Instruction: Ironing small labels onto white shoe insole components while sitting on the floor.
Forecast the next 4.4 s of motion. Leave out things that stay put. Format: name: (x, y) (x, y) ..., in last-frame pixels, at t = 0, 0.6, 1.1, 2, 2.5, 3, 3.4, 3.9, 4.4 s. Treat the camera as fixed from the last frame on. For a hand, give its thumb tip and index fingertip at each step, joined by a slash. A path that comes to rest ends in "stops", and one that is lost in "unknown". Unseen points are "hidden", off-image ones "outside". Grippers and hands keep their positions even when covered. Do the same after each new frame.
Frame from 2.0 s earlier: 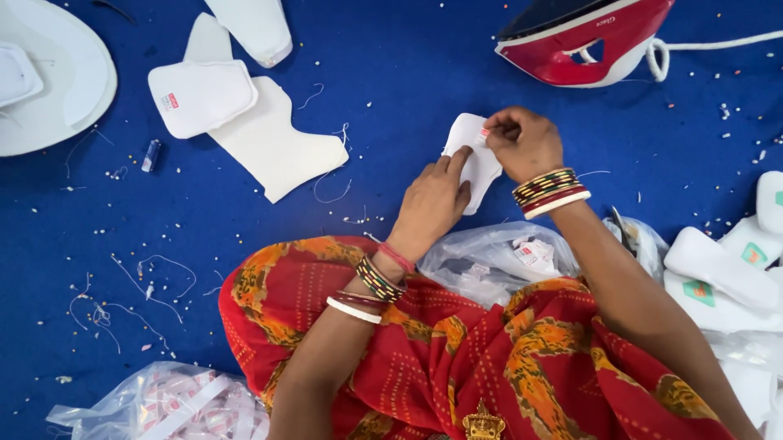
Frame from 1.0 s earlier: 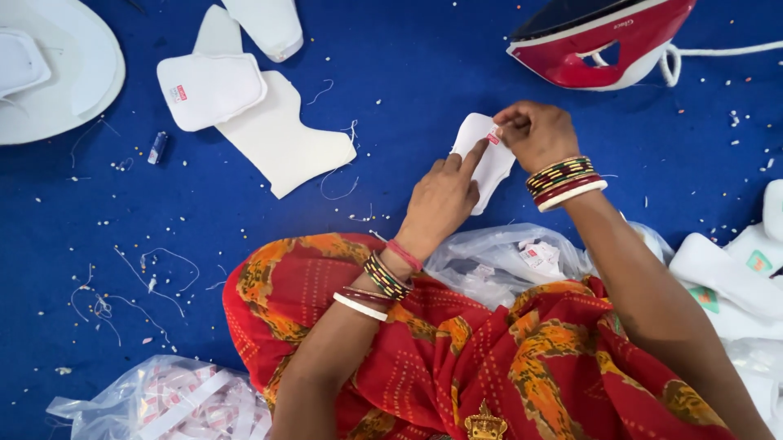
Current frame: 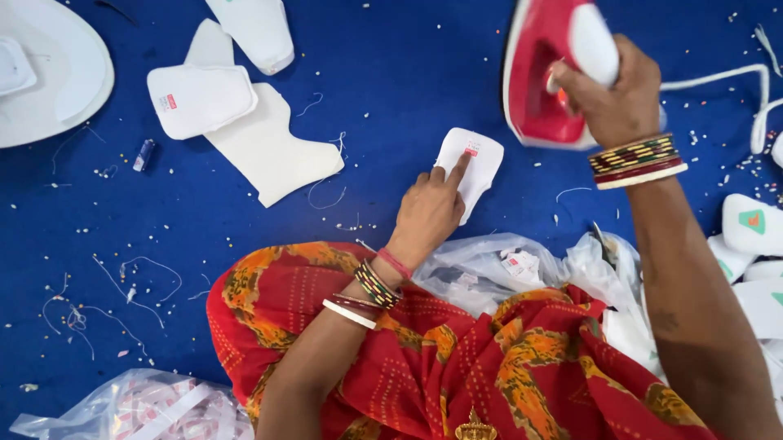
red and white electric iron: (563, 71) (506, 127) (513, 153) (519, 36) (606, 56) stops
white padded shoe piece: (469, 171) (464, 172) (466, 174) (453, 155) (329, 56) stops
white padded shoe piece: hidden hidden hidden hidden hidden (673, 283) (666, 264) (479, 160) (475, 158)
bunch of small red and white labels: hidden hidden hidden hidden (402, 166) (421, 172) (424, 170) (426, 168) (431, 181)
small red and white label: (472, 149) hidden hidden (463, 132) (329, 23) stops
left hand: (455, 197)/(465, 153) (454, 195)/(462, 157) (461, 192)/(440, 176) (440, 172)/(417, 173) (408, 144)/(408, 136) (423, 157)/(437, 148) (423, 159)/(441, 147) (418, 157)/(442, 140) (431, 164)/(450, 163)
right hand: (557, 75)/(581, 49) (470, 130)/(516, 107) (477, 161)/(521, 141) (511, 41)/(547, 24) (659, 75)/(643, 47) (646, 267)/(666, 235) (663, 235)/(689, 216) (470, 175)/(473, 150) (468, 170)/(464, 165)

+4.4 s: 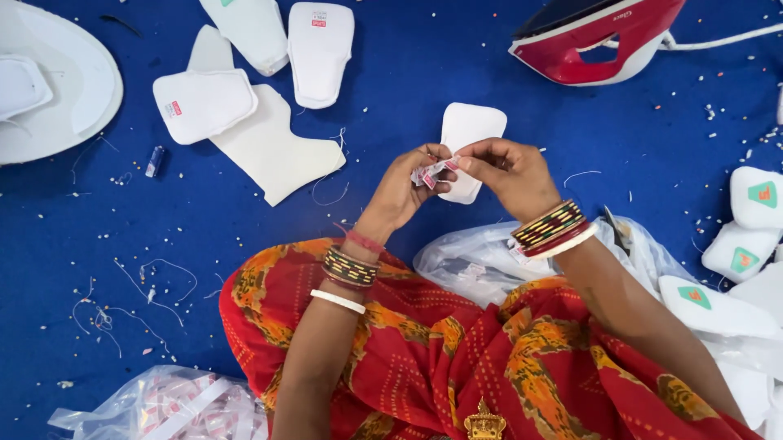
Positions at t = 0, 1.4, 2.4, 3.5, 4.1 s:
red and white electric iron: (596, 40) (596, 40) (528, 126) (524, 151) outside
white padded shoe piece: (471, 149) (470, 153) (463, 157) (469, 160) (354, 83)
small red and white label: (450, 164) (473, 121) hidden hidden (347, 42)
left hand: (428, 157)/(447, 156) (458, 183)/(462, 128) (459, 182)/(462, 128) (465, 175)/(439, 164) (341, 118)/(337, 123)
right hand: (464, 161)/(460, 157) (518, 125)/(541, 109) (489, 139)/(540, 104) (483, 152)/(529, 126) outside

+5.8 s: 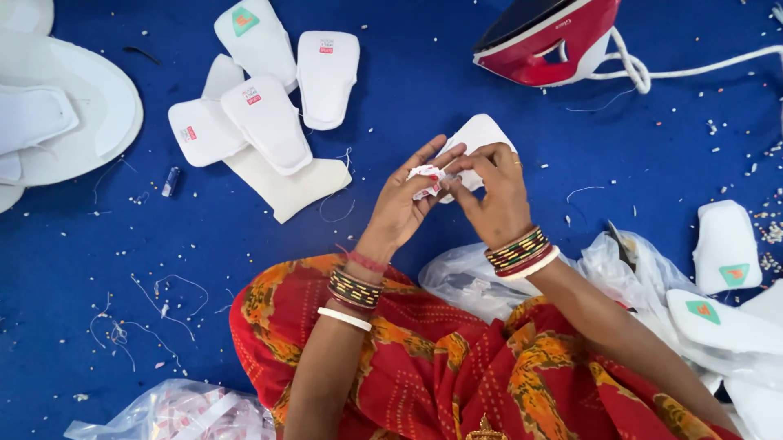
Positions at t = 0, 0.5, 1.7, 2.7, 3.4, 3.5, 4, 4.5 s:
red and white electric iron: (548, 42) (548, 42) (548, 42) (544, 84) (520, 119) (517, 148) (524, 58) (593, 58)
white padded shoe piece: (475, 149) (475, 149) (467, 156) (463, 156) (463, 157) (462, 163) (470, 159) (316, 100)
small red and white label: hidden (460, 176) (479, 139) (468, 142) (472, 135) (474, 136) (483, 139) (314, 61)
left hand: (432, 177)/(443, 138) (436, 176)/(446, 137) (457, 193)/(470, 154) (458, 200)/(466, 143) (456, 187)/(444, 159) (459, 187)/(440, 159) (459, 188)/(430, 175) (314, 133)/(300, 138)
right hand: (446, 184)/(456, 167) (481, 164)/(481, 157) (482, 141)/(486, 137) (535, 80)/(577, 56) (484, 121)/(531, 99) (482, 147)/(527, 123) (490, 55)/(536, 31) (671, 75)/(646, 53)

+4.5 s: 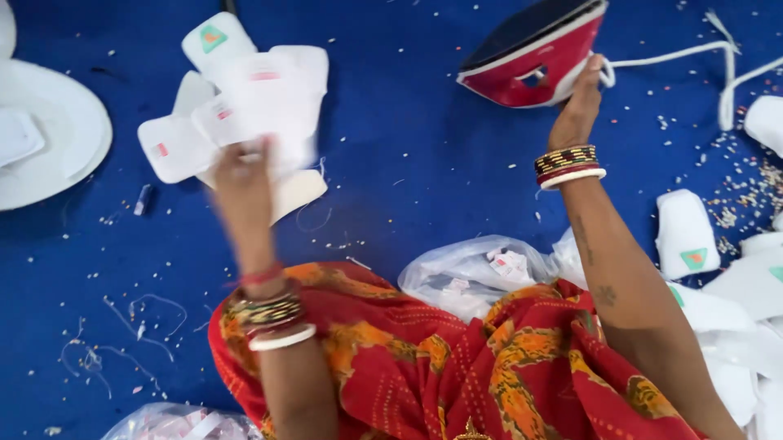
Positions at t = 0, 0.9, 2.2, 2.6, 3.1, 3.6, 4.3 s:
red and white electric iron: (535, 59) (522, 70) stops
white padded shoe piece: (272, 112) (95, 153) stops
white padded shoe piece: (685, 233) (552, 157) (430, 168) stops
bunch of small red and white labels: hidden (341, 181) (391, 188) (381, 187) (383, 186) hidden hidden
small red and white label: (266, 75) (63, 154) stops
small red and white label: hidden hidden hidden (415, 183) (421, 180) (436, 150) (434, 146)
left hand: (276, 145)/(263, 152) (343, 172)/(353, 148) (402, 177)/(409, 156) (406, 174)/(400, 155) (407, 171)/(404, 159) (423, 178)/(430, 187) (416, 198)/(425, 151)
right hand: (609, 71)/(587, 52) (566, 183)/(581, 176) (425, 183)/(435, 172) (425, 184)/(428, 179) (428, 182)/(432, 178) (440, 146)/(439, 138) (441, 141)/(445, 136)

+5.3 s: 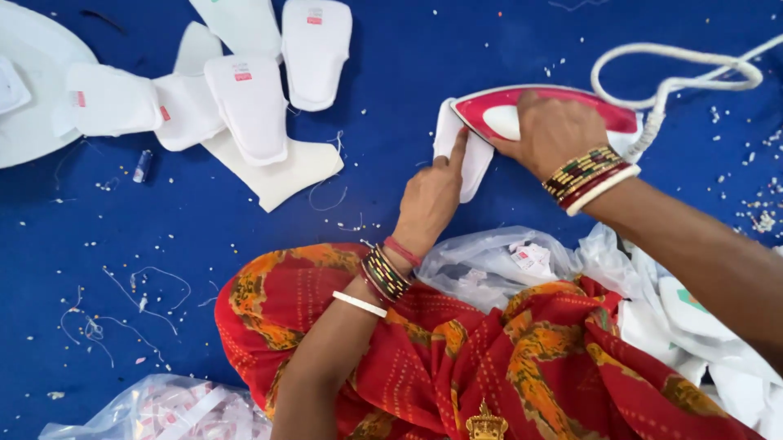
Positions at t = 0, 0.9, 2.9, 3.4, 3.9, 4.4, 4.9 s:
red and white electric iron: (538, 122) (503, 85) (600, 42) stops
white padded shoe piece: (464, 149) (460, 152) (282, 113) stops
white padded shoe piece: hidden hidden (701, 172) (496, 155) (496, 155) (484, 159) (488, 155)
small red and white label: hidden (466, 127) (286, 82) stops
small red and white label: hidden hidden hidden hidden (434, 192) (469, 178) (500, 166)
left hand: (445, 175)/(460, 127) (449, 163)/(424, 155) (396, 142)/(415, 158) (378, 138)/(405, 141) (396, 143)/(423, 158) (464, 178)/(453, 160) (475, 161)/(470, 138)
right hand: (481, 134)/(532, 112) (456, 86)/(498, 57) (628, 183)/(638, 143) (451, 178)/(451, 169) (441, 204)/(449, 194) (491, 186)/(503, 182) (501, 167)/(500, 165)

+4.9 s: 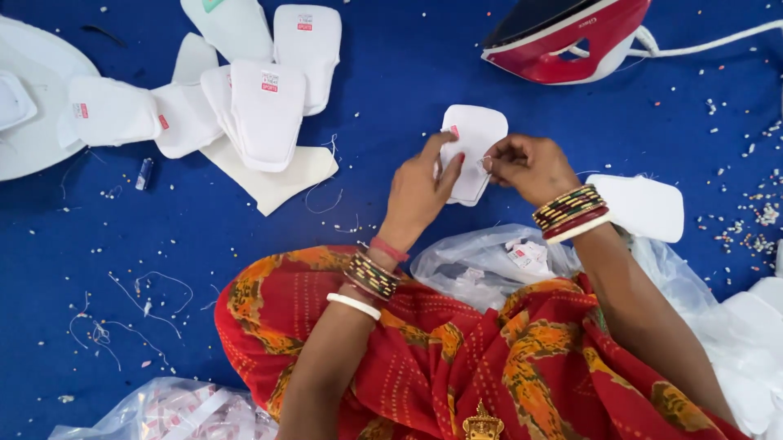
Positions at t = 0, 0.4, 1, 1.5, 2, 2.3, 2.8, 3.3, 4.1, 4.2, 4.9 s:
red and white electric iron: (566, 40) (566, 40) (566, 40) (566, 40) (566, 40) (566, 40) (554, 59) (523, 133) (508, 142) (507, 145) (489, 57)
small red and white label: (486, 163) (475, 136) (477, 137) (468, 143) (469, 133) (467, 128) (464, 129) (460, 127) hidden hidden (466, 128)
small red and white label: (454, 132) (433, 142) (386, 79) stops
left hand: (458, 159)/(453, 137) (437, 143)/(433, 140) (463, 162)/(453, 148) (439, 164)/(452, 150) (442, 169)/(459, 134) (439, 173)/(457, 129) (438, 176)/(454, 129) (443, 176)/(451, 131) (449, 166)/(436, 152) (449, 165)/(430, 149) (444, 167)/(424, 168)
right hand: (486, 164)/(486, 162) (480, 135)/(481, 130) (484, 133)/(483, 128) (474, 137)/(465, 127) (462, 123)/(463, 116) (479, 126)/(486, 114) (566, 56)/(587, 22) (504, 137)/(560, 108) (477, 145)/(529, 115) (472, 144)/(519, 115) (458, 52)/(500, 22)

